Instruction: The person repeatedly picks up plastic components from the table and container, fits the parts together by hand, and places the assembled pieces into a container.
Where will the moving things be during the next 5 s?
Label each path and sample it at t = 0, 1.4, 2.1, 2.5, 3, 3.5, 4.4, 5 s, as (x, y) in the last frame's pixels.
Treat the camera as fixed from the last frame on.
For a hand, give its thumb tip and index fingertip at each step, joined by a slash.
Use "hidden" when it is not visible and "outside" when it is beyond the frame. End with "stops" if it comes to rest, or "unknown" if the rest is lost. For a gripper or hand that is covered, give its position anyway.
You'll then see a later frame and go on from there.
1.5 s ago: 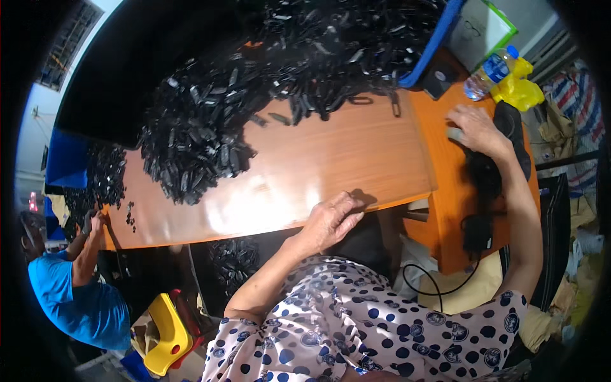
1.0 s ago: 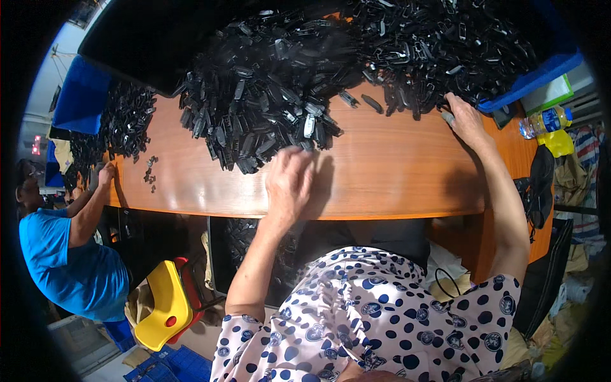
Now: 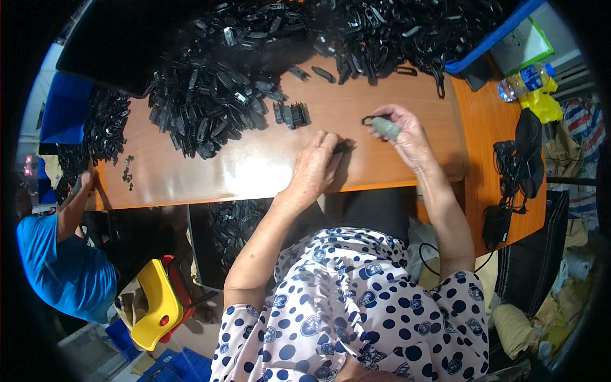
black plastic buckle body: (341, 146) (356, 155) (338, 178) (329, 170) (324, 183) hidden hidden hidden
black plastic loop frame: (372, 120) (369, 156) (346, 177) (333, 172) (329, 187) hidden hidden hidden
black plastic buckle body: hidden hidden hidden hidden hidden (303, 120) (311, 150) (334, 163)
black plastic loop frame: (323, 74) (323, 74) (323, 74) (323, 74) (323, 74) (323, 73) (320, 146) (344, 165)
left hand: (337, 152)/(338, 139) (357, 163)/(358, 151) (340, 186)/(342, 173) (337, 179)/(337, 167) (320, 180)/(334, 174) (290, 117)/(303, 106) (323, 156)/(324, 141) (336, 171)/(335, 159)
right hand: (378, 123)/(378, 113) (373, 158)/(370, 152) (352, 180)/(349, 181) (344, 175)/(334, 170) (340, 191)/(322, 198) (336, 79)/(337, 64) (334, 148)/(324, 132) (352, 166)/(347, 158)

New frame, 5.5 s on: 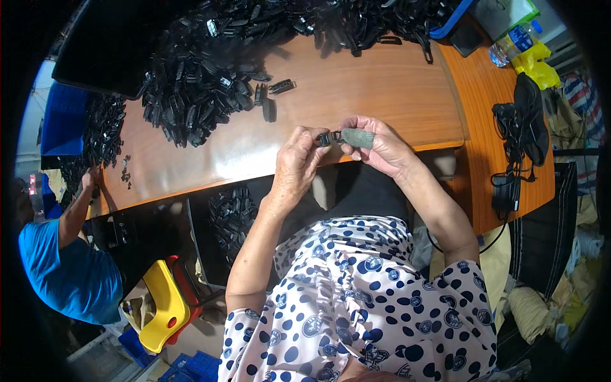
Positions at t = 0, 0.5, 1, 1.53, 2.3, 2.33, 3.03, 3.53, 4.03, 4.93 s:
black plastic buckle body: (324, 139) (316, 147) (325, 158) (326, 178) (258, 191) (257, 192) hidden hidden hidden hidden
black plastic loop frame: (338, 137) (324, 145) (333, 157) (334, 176) (265, 193) (264, 194) hidden hidden hidden hidden
black plastic buckle body: (269, 110) (269, 110) (269, 110) (269, 110) (269, 110) (269, 110) (269, 110) (263, 104) (271, 122) (305, 133)
black plastic loop frame: hidden hidden hidden hidden hidden hidden hidden (329, 47) (337, 42) (316, 125)
left hand: (324, 149)/(326, 135) (317, 152)/(321, 141) (327, 170)/(325, 155) (329, 186)/(326, 171) (264, 193)/(278, 180) (263, 194)/(277, 181) (219, 209)/(208, 197) (265, 120)/(273, 107) (276, 129)/(272, 120) (305, 144)/(302, 127)
right hand: (347, 133)/(341, 129) (335, 143)/(324, 137) (343, 158)/(338, 153) (340, 176)/(339, 174) (264, 195)/(259, 202) (265, 196)/(259, 201) (350, 87)/(340, 66) (347, 50)/(339, 38) (339, 45)/(338, 40) (321, 137)/(313, 122)

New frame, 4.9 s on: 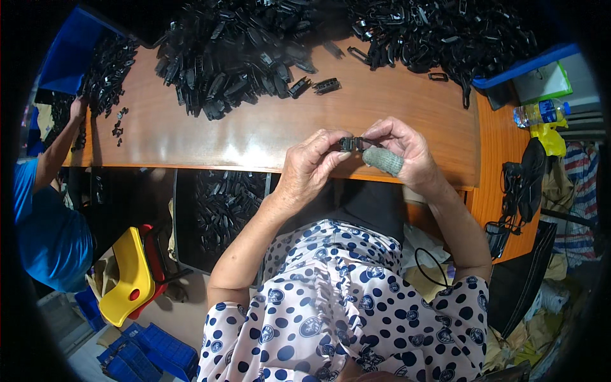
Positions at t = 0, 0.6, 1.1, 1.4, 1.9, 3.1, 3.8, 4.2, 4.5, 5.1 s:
black plastic buckle body: (348, 144) (347, 154) (348, 162) (363, 134) (354, 117) hidden hidden hidden hidden hidden
black plastic loop frame: (368, 142) (362, 152) (358, 163) (370, 139) (361, 121) hidden hidden hidden hidden hidden
black plastic buckle body: (327, 86) (327, 86) (327, 86) (327, 86) (327, 86) (345, 122) (353, 155) (356, 122) (347, 116) hidden
black plastic loop frame: (359, 55) (359, 55) (359, 55) (359, 55) (359, 55) (364, 116) (362, 155) (364, 127) (353, 117) hidden
left hand: (344, 154)/(347, 137) (346, 162)/(348, 146) (349, 169)/(350, 153) (364, 147)/(365, 129) (357, 126)/(366, 122) (347, 130)/(343, 116) (354, 162)/(354, 146) (358, 135)/(352, 123) (351, 121)/(355, 113) (284, 97)/(300, 87)
right hand: (372, 157)/(365, 137) (359, 164)/(358, 150) (361, 164)/(359, 161) (368, 147)/(344, 115) (370, 127)/(341, 100) (380, 120)/(370, 112) (372, 160)/(367, 148) (367, 128)/(344, 107) (358, 127)/(339, 94) (379, 64)/(373, 54)

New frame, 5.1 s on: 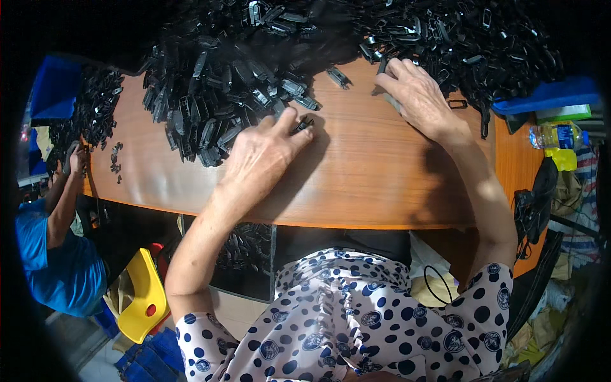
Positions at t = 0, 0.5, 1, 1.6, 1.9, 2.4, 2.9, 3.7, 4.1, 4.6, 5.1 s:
black plastic buckle body: (302, 125) (314, 143) (345, 179) (352, 186) (354, 188) (357, 187) (358, 227) (273, 269) (258, 261) (263, 238) (336, 193)
black plastic loop frame: (381, 73) (390, 95) (366, 181) (364, 187) (366, 186) (365, 186) (364, 229) (280, 269) (265, 261) (268, 239) (338, 195)
left hand: (284, 143)/(302, 129) (323, 155)/(315, 137) (351, 190)/(348, 173) (354, 196)/(351, 180) (354, 197)/(350, 186) (357, 195)/(351, 183) (360, 243)/(351, 230) (287, 271)/(289, 260) (271, 266)/(275, 252) (249, 241)/(260, 232) (304, 234)/(314, 233)
right hand: (391, 93)/(385, 81) (393, 106)/(388, 95) (381, 192)/(369, 175) (373, 192)/(366, 182) (376, 191)/(367, 181) (369, 186)/(372, 184) (368, 224)/(370, 222) (280, 279)/(263, 247) (270, 268)/(249, 233) (260, 256)/(251, 217) (328, 209)/(333, 193)

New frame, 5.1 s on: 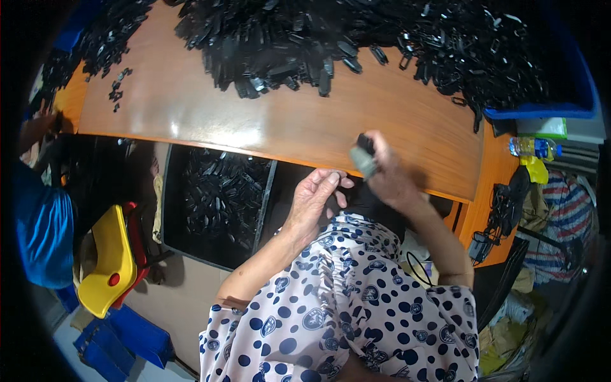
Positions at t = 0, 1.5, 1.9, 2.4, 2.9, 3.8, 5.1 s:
black plastic buckle body: (365, 145) (284, 177) hidden hidden hidden hidden hidden
black plastic loop frame: (367, 147) (286, 177) hidden hidden hidden hidden hidden
black plastic buckle body: (325, 82) (325, 82) (326, 75) (369, 109) (377, 133) (378, 147) hidden
black plastic loop frame: (459, 101) (459, 101) (459, 101) (459, 101) (412, 129) (387, 147) hidden
left hand: (335, 175)/(342, 178) (221, 194)/(215, 186) (307, 95)/(327, 85) (372, 111)/(373, 107) (377, 129)/(381, 122) (378, 153)/(383, 143) (384, 69)/(390, 61)
right hand: (356, 158)/(361, 146) (314, 176)/(303, 155) (460, 111)/(458, 101) (462, 111)/(461, 100) (417, 137)/(417, 121) (393, 146)/(389, 142) (452, 109)/(454, 91)

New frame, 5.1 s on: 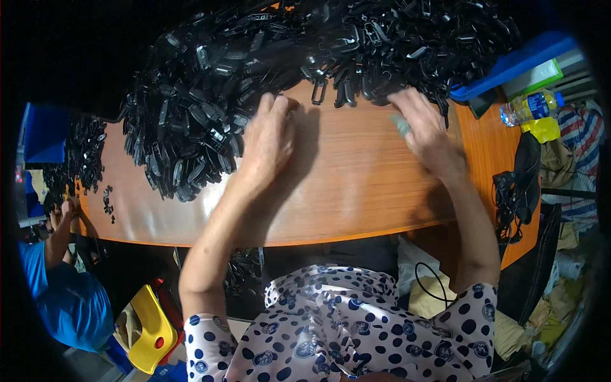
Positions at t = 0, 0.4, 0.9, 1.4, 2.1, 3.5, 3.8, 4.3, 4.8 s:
black plastic buckle body: (294, 111) (302, 116) (310, 201) (318, 208) (331, 209) (279, 209) (272, 214) (282, 196) (289, 194)
black plastic loop frame: hidden (383, 99) (335, 185) (328, 208) (341, 205) (294, 206) (290, 204) (310, 140) (317, 135)
left hand: (289, 120)/(294, 107) (291, 118)/(293, 111) (309, 213)/(308, 203) (323, 219)/(320, 206) (335, 217)/(332, 204) (284, 210)/(293, 195) (279, 213)/(277, 202) (287, 190)/(281, 187) (290, 196)/(287, 193)
right hand: (397, 120)/(391, 97) (402, 109)/(390, 98) (332, 200)/(328, 171) (339, 206)/(336, 197) (348, 207)/(347, 201) (297, 219)/(275, 181) (297, 215)/(284, 180) (339, 146)/(325, 139) (342, 144)/(331, 133)

